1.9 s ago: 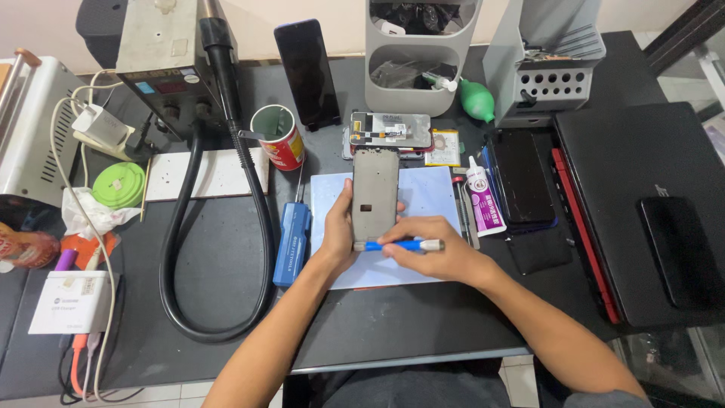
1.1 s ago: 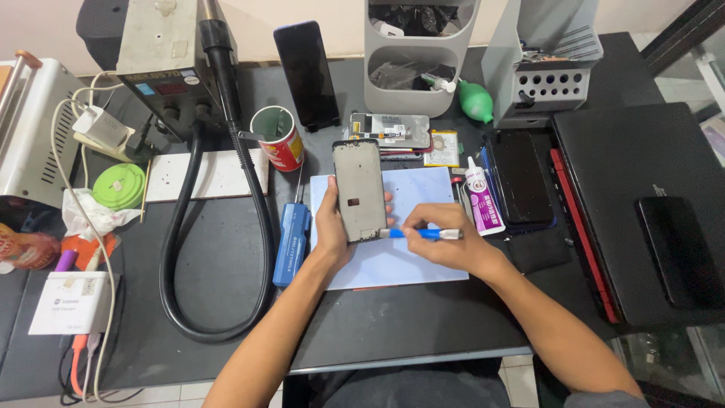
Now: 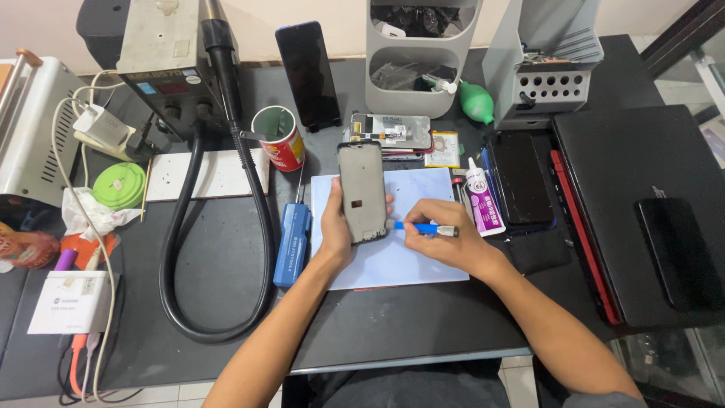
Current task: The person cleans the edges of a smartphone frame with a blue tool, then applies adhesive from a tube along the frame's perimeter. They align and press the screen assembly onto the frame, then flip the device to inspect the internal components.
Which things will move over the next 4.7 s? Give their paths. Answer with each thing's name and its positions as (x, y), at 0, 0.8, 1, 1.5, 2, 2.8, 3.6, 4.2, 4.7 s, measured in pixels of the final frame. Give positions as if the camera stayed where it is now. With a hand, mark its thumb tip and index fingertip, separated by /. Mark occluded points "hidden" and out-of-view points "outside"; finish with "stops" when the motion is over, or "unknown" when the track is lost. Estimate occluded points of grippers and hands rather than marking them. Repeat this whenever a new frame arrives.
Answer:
gray smartphone frame: (362, 192) (376, 200) (377, 201) (385, 208) (387, 212) (379, 203) (341, 186) (347, 190) (371, 203)
blue-handled scraper tool: (423, 228) (426, 223) (442, 199) (424, 208) (436, 187) (426, 204) (463, 163) stops
left hand: (332, 176)/(380, 178) (347, 182)/(387, 184) (348, 182)/(391, 189) (358, 185)/(403, 199) (365, 188)/(407, 201) (358, 181)/(396, 193) (352, 181)/(354, 171) (359, 191)/(360, 177) (367, 187)/(383, 184)
right hand: (406, 231)/(410, 226) (413, 226)/(415, 220) (426, 198)/(430, 192) (414, 213)/(410, 208) (428, 188)/(423, 180) (417, 212)/(411, 201) (451, 185)/(455, 169) (453, 189)/(461, 178) (444, 182)/(451, 180)

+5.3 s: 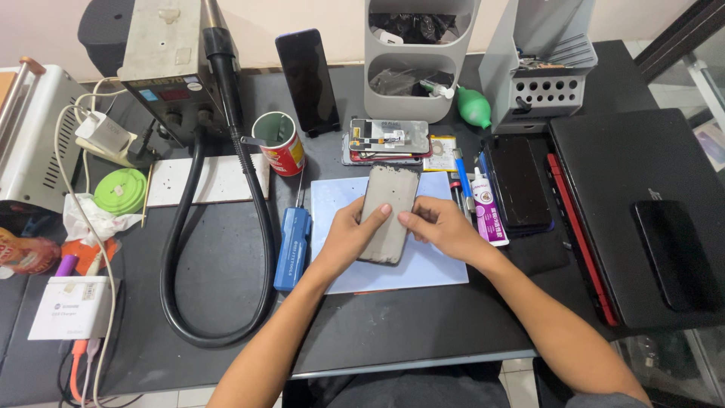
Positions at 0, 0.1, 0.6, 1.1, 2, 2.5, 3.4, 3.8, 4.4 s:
gray smartphone frame: (387, 214) (392, 209) (396, 204) (370, 220) (356, 214) (358, 217) (360, 218) (364, 219) (375, 222)
purple and white adhesive tube: (487, 213) (487, 213) (487, 213) (487, 213) (484, 222) (491, 220) (493, 222) (435, 226) (434, 223)
small white tube cap: (477, 172) (477, 172) (477, 172) (477, 172) (481, 175) (479, 172) hidden hidden (422, 184)
left hand: (387, 207)/(388, 204) (382, 205)/(384, 200) (367, 195)/(381, 193) (374, 202)/(389, 201) (353, 199)/(373, 191) (357, 201)/(376, 194) (360, 202)/(377, 193) (365, 202)/(378, 199) (382, 209)/(377, 180)
right hand: (403, 217)/(409, 227) (409, 210)/(412, 223) (416, 199)/(413, 216) (407, 216)/(404, 220) (474, 187)/(486, 171) (469, 185)/(482, 168) (482, 178)/(482, 172) (438, 183)/(432, 179) (433, 198)/(426, 170)

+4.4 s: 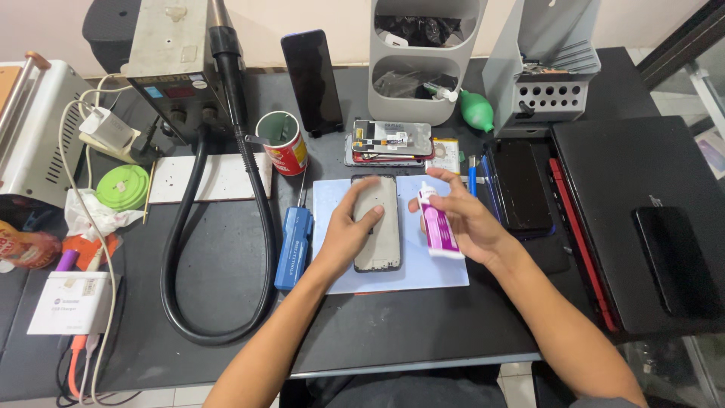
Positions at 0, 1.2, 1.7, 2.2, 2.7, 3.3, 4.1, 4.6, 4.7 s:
gray smartphone frame: (376, 223) (373, 224) (373, 224) (378, 228) (381, 235) (384, 239) (383, 216) (426, 174) (429, 172)
purple and white adhesive tube: (438, 224) (421, 235) (428, 195) (426, 193) (428, 191) (433, 188) (438, 227) (467, 199) (468, 198)
small white tube cap: (425, 186) (381, 209) (380, 211) (379, 210) (382, 212) (386, 211) (368, 195) (367, 200) (375, 210)
left hand: (383, 210)/(379, 182) (381, 207)/(382, 207) (374, 199)/(375, 226) (380, 200)/(387, 218) (377, 202)/(387, 230) (380, 206)/(379, 235) (358, 194)/(376, 208) (373, 205)/(366, 197) (380, 215)/(373, 204)
right hand: (435, 201)/(428, 172) (413, 236)/(404, 214) (429, 205)/(430, 183) (435, 196)/(428, 178) (436, 192)/(429, 176) (442, 189)/(435, 173) (411, 219)/(410, 219) (445, 183)/(447, 180) (447, 180)/(448, 177)

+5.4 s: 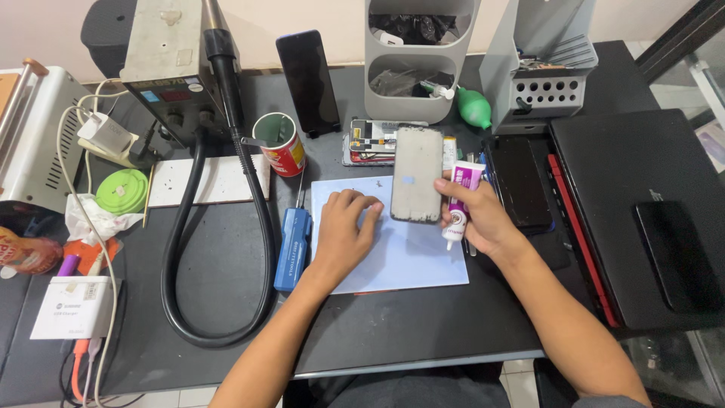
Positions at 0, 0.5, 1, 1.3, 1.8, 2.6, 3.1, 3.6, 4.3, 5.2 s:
gray smartphone frame: (417, 175) (381, 223) (349, 205) (360, 197) (362, 223) (378, 234) stops
purple and white adhesive tube: (461, 201) (438, 227) (457, 198) (455, 179) (443, 180) (421, 210) (418, 204) stops
left hand: (378, 209)/(376, 204) (364, 194)/(375, 189) (325, 181)/(338, 177) (337, 183)/(346, 175) (365, 203)/(370, 189) (355, 187)/(391, 179) (349, 187)/(392, 180) (354, 189)/(396, 186) stops
right hand: (439, 184)/(438, 180) (414, 218)/(406, 220) (468, 159)/(443, 182) (482, 151)/(451, 178) (461, 172)/(439, 173) (420, 221)/(421, 192) (423, 210)/(416, 188) stops

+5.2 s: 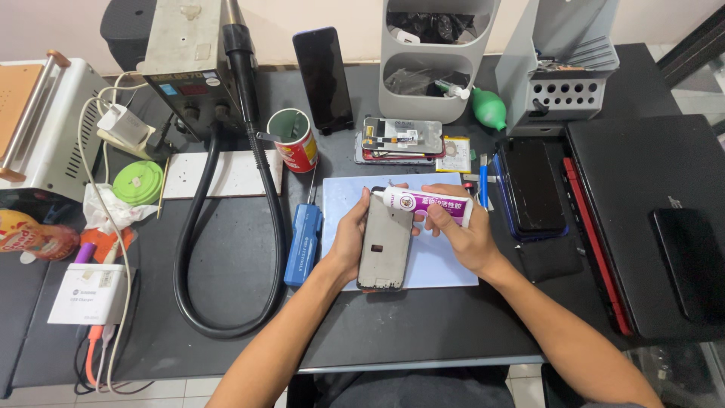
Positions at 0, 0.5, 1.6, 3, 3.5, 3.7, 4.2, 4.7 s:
left hand: (365, 187)/(409, 187) (365, 187)/(411, 196) (364, 188)/(410, 200) (365, 187)/(411, 202) (365, 187)/(411, 201) (364, 187)/(410, 199) stops

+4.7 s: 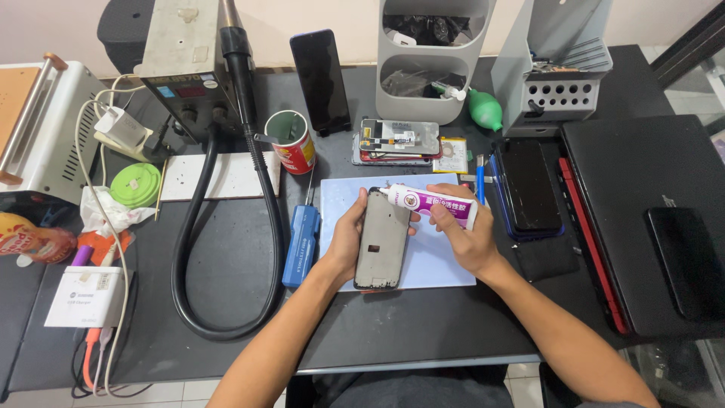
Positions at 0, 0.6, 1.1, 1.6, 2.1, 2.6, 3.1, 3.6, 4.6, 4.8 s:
purple and white adhesive tube: (433, 205) (434, 204) (463, 184) (449, 198) (447, 198) (449, 200) (449, 201) (447, 203) (451, 201) (454, 202)
left hand: (362, 188)/(406, 196) (361, 187)/(405, 194) (355, 183)/(399, 183) (352, 183)/(392, 175) (353, 182)/(398, 183) stops
right hand: (437, 208)/(432, 191) (439, 208)/(434, 190) (471, 180)/(461, 173) (454, 197)/(448, 184) (453, 199)/(447, 186) (453, 199)/(449, 188) (453, 200)/(449, 189) (451, 202)/(448, 191) (455, 201)/(452, 189) (458, 200)/(454, 189)

